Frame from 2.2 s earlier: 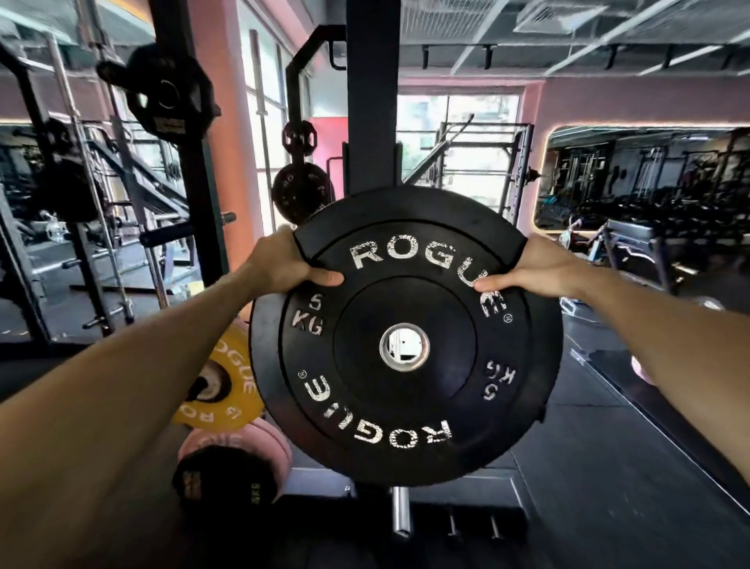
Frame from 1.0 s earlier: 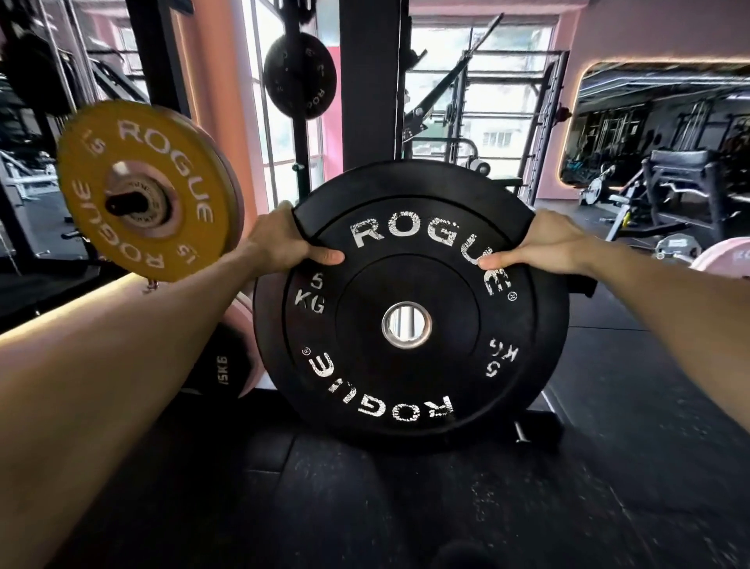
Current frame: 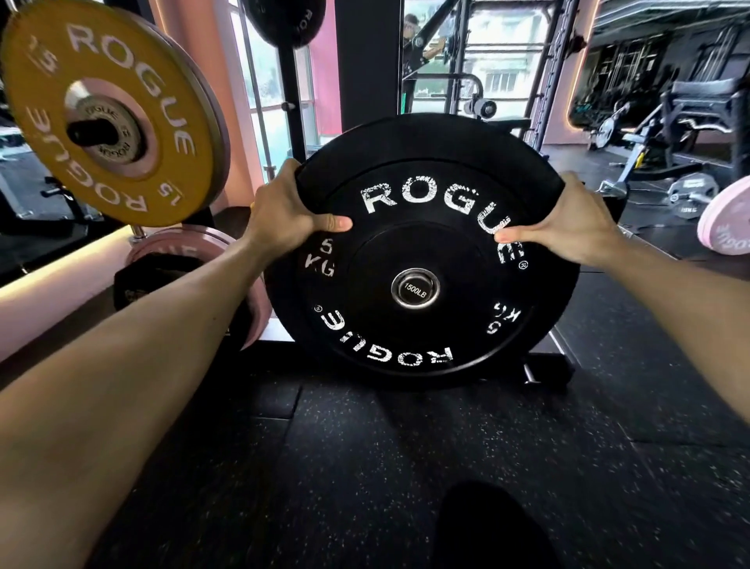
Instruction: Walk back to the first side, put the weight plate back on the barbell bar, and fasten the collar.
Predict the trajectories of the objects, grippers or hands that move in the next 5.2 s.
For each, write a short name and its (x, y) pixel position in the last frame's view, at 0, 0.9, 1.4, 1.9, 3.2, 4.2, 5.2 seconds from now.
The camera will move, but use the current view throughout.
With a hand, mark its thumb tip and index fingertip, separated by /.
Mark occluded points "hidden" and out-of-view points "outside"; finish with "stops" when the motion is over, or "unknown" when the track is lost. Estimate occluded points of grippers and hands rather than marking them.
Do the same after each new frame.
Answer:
black Rogue 5 kg weight plate: (418, 264) (414, 213) (412, 198) (415, 200) (412, 191) stops
black barbell collar clamp: hidden hidden (529, 162) (529, 162) (562, 188) (516, 191) (413, 278)
left hand: (353, 223)/(312, 174) (369, 175)/(341, 147) (376, 164)/(350, 141) (383, 141)/(357, 130) (551, 195)/(546, 189) (494, 208)/(492, 201) (391, 243)/(401, 285)
right hand: (492, 234)/(540, 191) (458, 181)/(489, 153) (453, 169)/(480, 145) (452, 159)/(488, 142) (577, 186)/(578, 186) (531, 198)/(541, 203) (450, 260)/(446, 280)

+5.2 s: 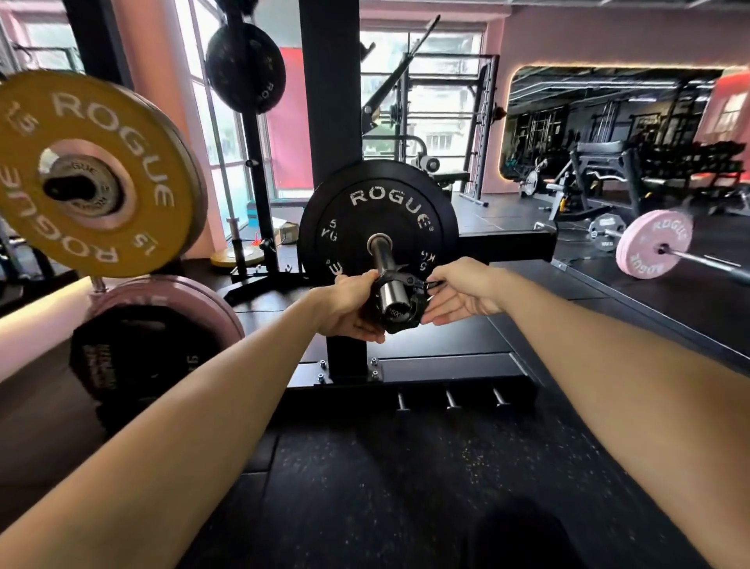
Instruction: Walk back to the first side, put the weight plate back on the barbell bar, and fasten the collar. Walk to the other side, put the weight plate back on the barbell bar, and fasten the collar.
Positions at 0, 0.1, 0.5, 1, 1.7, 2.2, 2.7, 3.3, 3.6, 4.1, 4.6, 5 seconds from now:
black barbell collar clamp: (397, 302) (399, 310) (398, 305) (386, 258) (382, 242) (379, 239) (379, 237) (383, 238) stops
left hand: (376, 273)/(386, 310) (379, 283)/(386, 310) (377, 284)/(373, 294) (372, 248)/(371, 268) (370, 239)/(370, 253) (370, 238)/(373, 252) (369, 232)/(385, 250) (383, 223)/(391, 246) (380, 226)/(382, 248) (369, 244)/(366, 251) (375, 297)/(364, 295) (389, 335)/(366, 343)
right hand: (427, 284)/(425, 302) (428, 292)/(425, 309) (424, 295)/(418, 305) (406, 257)/(402, 267) (398, 241)/(398, 249) (387, 222)/(389, 220) (389, 214)/(393, 223) (396, 255)/(394, 257) (401, 256)/(397, 256) (400, 256)/(395, 250) (423, 301)/(418, 295) (479, 340)/(471, 344)

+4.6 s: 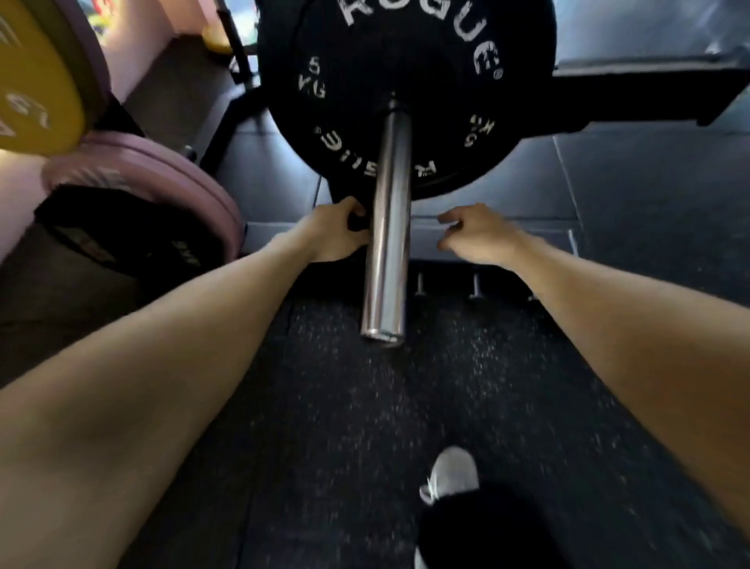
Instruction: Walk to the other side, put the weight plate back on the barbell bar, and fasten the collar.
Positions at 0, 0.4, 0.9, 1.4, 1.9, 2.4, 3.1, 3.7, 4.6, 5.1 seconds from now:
left hand: (370, 239)/(358, 221) (350, 403)/(330, 369) (364, 560)/(323, 483) (534, 400)/(467, 336) outside/(718, 339) outside outside outside outside outside
right hand: (443, 248)/(441, 223) (489, 429)/(485, 381) outside/(623, 496) outside outside outside outside outside outside outside

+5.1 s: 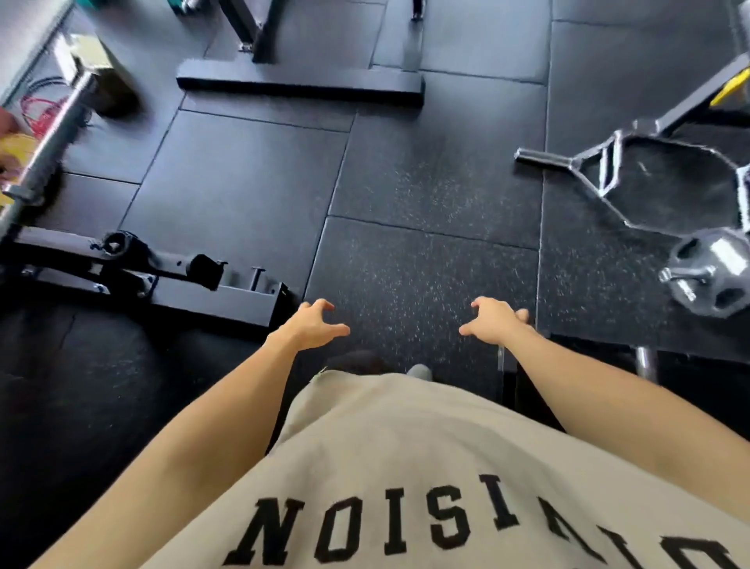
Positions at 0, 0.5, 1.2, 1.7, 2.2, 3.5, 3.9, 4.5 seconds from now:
left hand: (348, 329)/(331, 309) (331, 178)/(316, 177) (261, 45)/(247, 62) (197, 10)/(187, 35) outside/(95, 6) outside outside outside
right hand: (461, 327)/(474, 306) (426, 169)/(438, 156) (326, 19)/(330, 14) outside outside outside outside outside

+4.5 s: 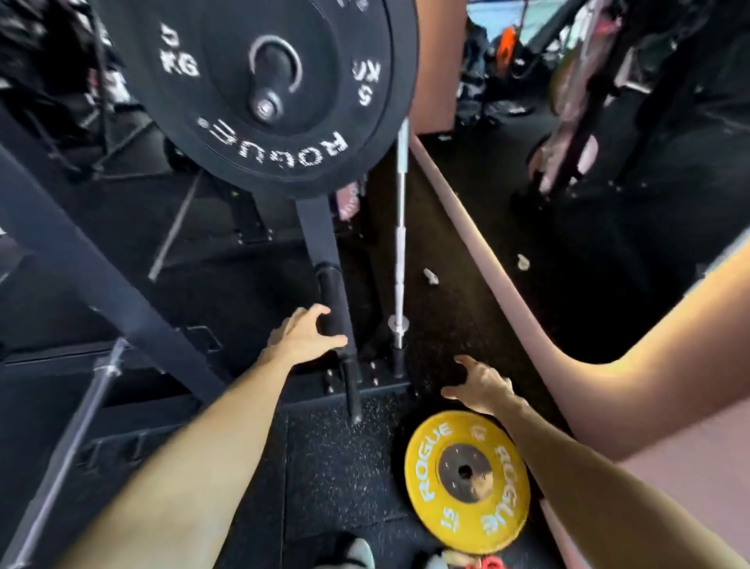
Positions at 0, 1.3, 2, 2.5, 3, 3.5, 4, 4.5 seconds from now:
black Rogue 5 kg weight plate: (270, 68) (282, 60) (286, 63) (287, 62) (287, 73) (280, 83) (222, 118) outside
left hand: (346, 332)/(327, 306) (166, 3)/outside (185, 9)/outside (183, 11)/outside (173, 3)/outside outside outside unknown
right hand: (438, 383)/(453, 348) outside outside outside outside outside outside outside

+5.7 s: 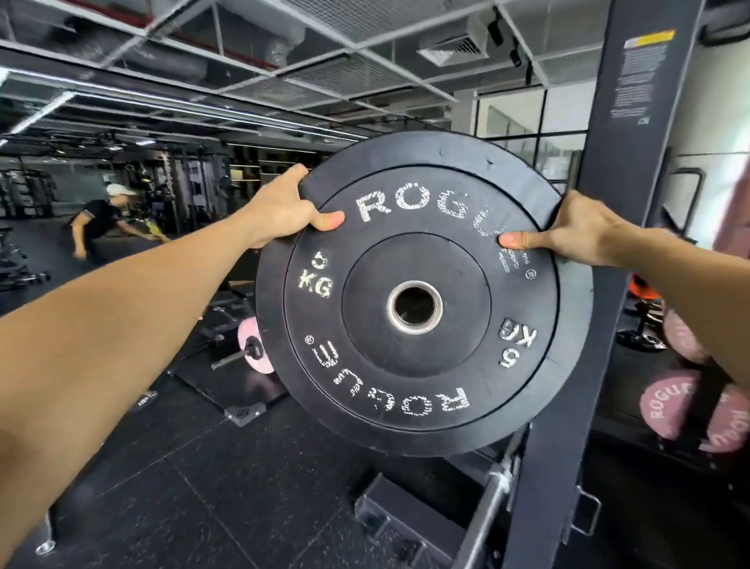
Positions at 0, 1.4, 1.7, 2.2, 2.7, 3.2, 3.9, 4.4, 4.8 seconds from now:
black Rogue 5 kg weight plate: (417, 300) (455, 537) outside outside outside outside (482, 510) (493, 483) (496, 478)
left hand: (345, 219)/(325, 193) (417, 456)/(410, 428) (404, 503)/(399, 474) (391, 547)/(390, 513) (393, 561)/(390, 526) (406, 542)/(398, 511) (448, 467)/(439, 443) (459, 444)/(450, 420) (462, 439)/(451, 410)
right hand: (498, 242)/(516, 213) (509, 542)/(556, 535) outside outside outside outside (521, 518)/(560, 511) (530, 488)/(565, 478) (533, 481)/(565, 472)

